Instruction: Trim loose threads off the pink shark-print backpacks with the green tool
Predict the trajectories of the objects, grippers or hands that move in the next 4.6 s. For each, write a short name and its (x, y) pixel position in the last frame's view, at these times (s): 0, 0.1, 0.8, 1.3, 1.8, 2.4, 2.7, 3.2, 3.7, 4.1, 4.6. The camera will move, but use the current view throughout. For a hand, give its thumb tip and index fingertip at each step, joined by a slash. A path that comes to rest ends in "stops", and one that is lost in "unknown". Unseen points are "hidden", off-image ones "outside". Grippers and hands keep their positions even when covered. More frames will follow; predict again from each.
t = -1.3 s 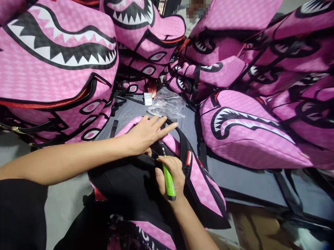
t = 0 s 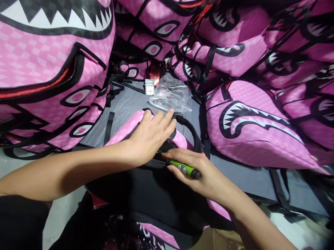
green pen-shaped tool: (182, 167) (177, 166) (178, 164) (178, 166) (174, 165) (173, 164) (175, 165) (176, 165) (176, 168) (152, 187) (151, 176)
pink shark-print backpack: (159, 184) (157, 184) (158, 181) (156, 182) (155, 181) (154, 178) (155, 179) (157, 179) (161, 188) (168, 196) (168, 193)
left hand: (158, 138)/(175, 120) (159, 137)/(175, 120) (159, 137)/(175, 119) (160, 135)/(175, 121) (160, 134)/(174, 120) (161, 134)/(173, 121) (161, 134)/(174, 121) (161, 134)/(175, 121) (151, 143)/(174, 119) (126, 157)/(156, 120) (119, 149)/(146, 118)
right hand: (170, 167)/(162, 157) (169, 164)/(161, 156) (173, 164)/(160, 161) (166, 160)/(164, 158) (163, 158)/(162, 157) (163, 158)/(161, 155) (164, 158)/(162, 156) (163, 158)/(163, 155) (165, 160)/(164, 158) (145, 183)/(142, 178) (144, 174)/(141, 167)

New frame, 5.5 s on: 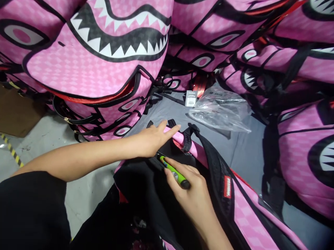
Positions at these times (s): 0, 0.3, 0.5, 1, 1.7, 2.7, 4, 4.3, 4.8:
green pen-shaped tool: (175, 173) (170, 169) (172, 170) (171, 167) (170, 167) (172, 169) hidden hidden hidden
pink shark-print backpack: (190, 196) (187, 193) (187, 193) (187, 193) (186, 192) (186, 193) (181, 164) (185, 157) (185, 156)
clear plastic bag: (220, 110) (220, 110) (220, 110) (220, 110) (220, 110) (220, 110) (220, 110) (223, 112) (224, 117)
left hand: (153, 145)/(179, 127) (153, 144)/(178, 126) (153, 143)/(178, 126) (153, 143)/(178, 126) (152, 143)/(177, 126) (152, 144)/(177, 126) (160, 141)/(177, 125) (156, 136)/(175, 128) (157, 137)/(174, 129)
right hand: (166, 169)/(162, 159) (165, 168)/(161, 158) (166, 167)/(160, 158) (164, 165)/(161, 157) (165, 165)/(161, 157) (164, 165)/(161, 156) (214, 127)/(209, 125) (220, 133)/(212, 128) (213, 123)/(218, 121)

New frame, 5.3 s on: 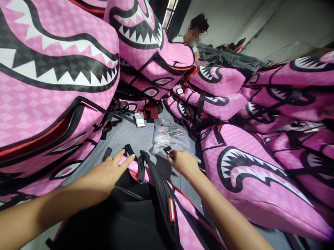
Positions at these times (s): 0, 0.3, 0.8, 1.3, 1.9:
green pen-shaped tool: hidden (185, 221) outside (141, 212) hidden
pink shark-print backpack: (138, 208) outside hidden outside outside
small black and pink card: (169, 151) (167, 191) outside (122, 203) hidden
left hand: (109, 179)/(132, 157) (134, 195)/(139, 171) outside (96, 218)/(91, 185) (95, 212)/(92, 187)
right hand: (169, 155)/(174, 156) (168, 198)/(174, 175) outside (139, 211)/(129, 210) (128, 207)/(118, 200)

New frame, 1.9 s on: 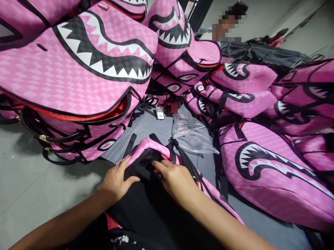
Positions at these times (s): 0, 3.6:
pink shark-print backpack: (159, 201) outside
pink shark-print backpack: (83, 69) (162, 185)
right hand: (163, 172)/(153, 167) (227, 205)/(222, 187)

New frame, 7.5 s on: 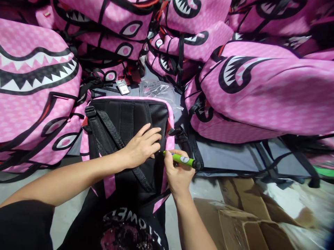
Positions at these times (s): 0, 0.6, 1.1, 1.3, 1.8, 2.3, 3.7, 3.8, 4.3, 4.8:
green pen-shaped tool: (181, 159) (179, 154) (179, 156) (180, 155) (181, 159) hidden (155, 185) (156, 183) (163, 167) (154, 153)
pink shark-print backpack: (128, 149) (127, 148) (127, 148) (127, 146) (127, 149) (117, 212) (140, 193) (141, 191) (143, 187) (140, 175)
left hand: (156, 154)/(155, 149) (156, 153)/(154, 148) (157, 153)/(154, 147) (156, 152)/(154, 148) (156, 152)/(152, 147) (162, 225)/(133, 210) (130, 148)/(154, 113) (133, 144)/(154, 112) (134, 138)/(144, 108) (134, 132)/(142, 109)
right hand: (167, 151)/(168, 154) (166, 148)/(166, 152) (166, 149)/(166, 152) (166, 149)/(166, 152) (165, 152)/(165, 153) (228, 232)/(210, 197) (142, 175)/(139, 167) (143, 173)/(139, 164) (148, 163)/(149, 148) (148, 154)/(142, 150)

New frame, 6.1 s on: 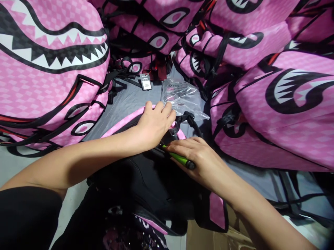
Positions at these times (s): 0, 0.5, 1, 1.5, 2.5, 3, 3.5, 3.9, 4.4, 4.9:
green pen-shaped tool: (179, 158) (176, 157) (178, 159) (175, 156) (176, 156) (175, 155) (177, 156) (176, 158) (158, 189) (132, 175)
pink shark-print backpack: (157, 174) (156, 171) (154, 171) (151, 172) (152, 172) (150, 172) (151, 172) (153, 176) (164, 207) (147, 192)
left hand: (160, 130)/(173, 111) (161, 127)/(172, 111) (161, 128)/(172, 111) (160, 128)/(171, 111) (162, 127)/(171, 111) (162, 126)/(171, 111) (162, 126)/(171, 112) (158, 132)/(173, 112) (124, 165)/(156, 129) (109, 148)/(131, 125)
right hand: (171, 156)/(164, 151) (169, 156)/(163, 151) (172, 156)/(163, 152) (169, 153)/(160, 150) (168, 152)/(159, 152) (167, 153)/(159, 149) (171, 154)/(160, 153) (167, 157)/(160, 151) (149, 186)/(142, 181) (128, 177)/(122, 174)

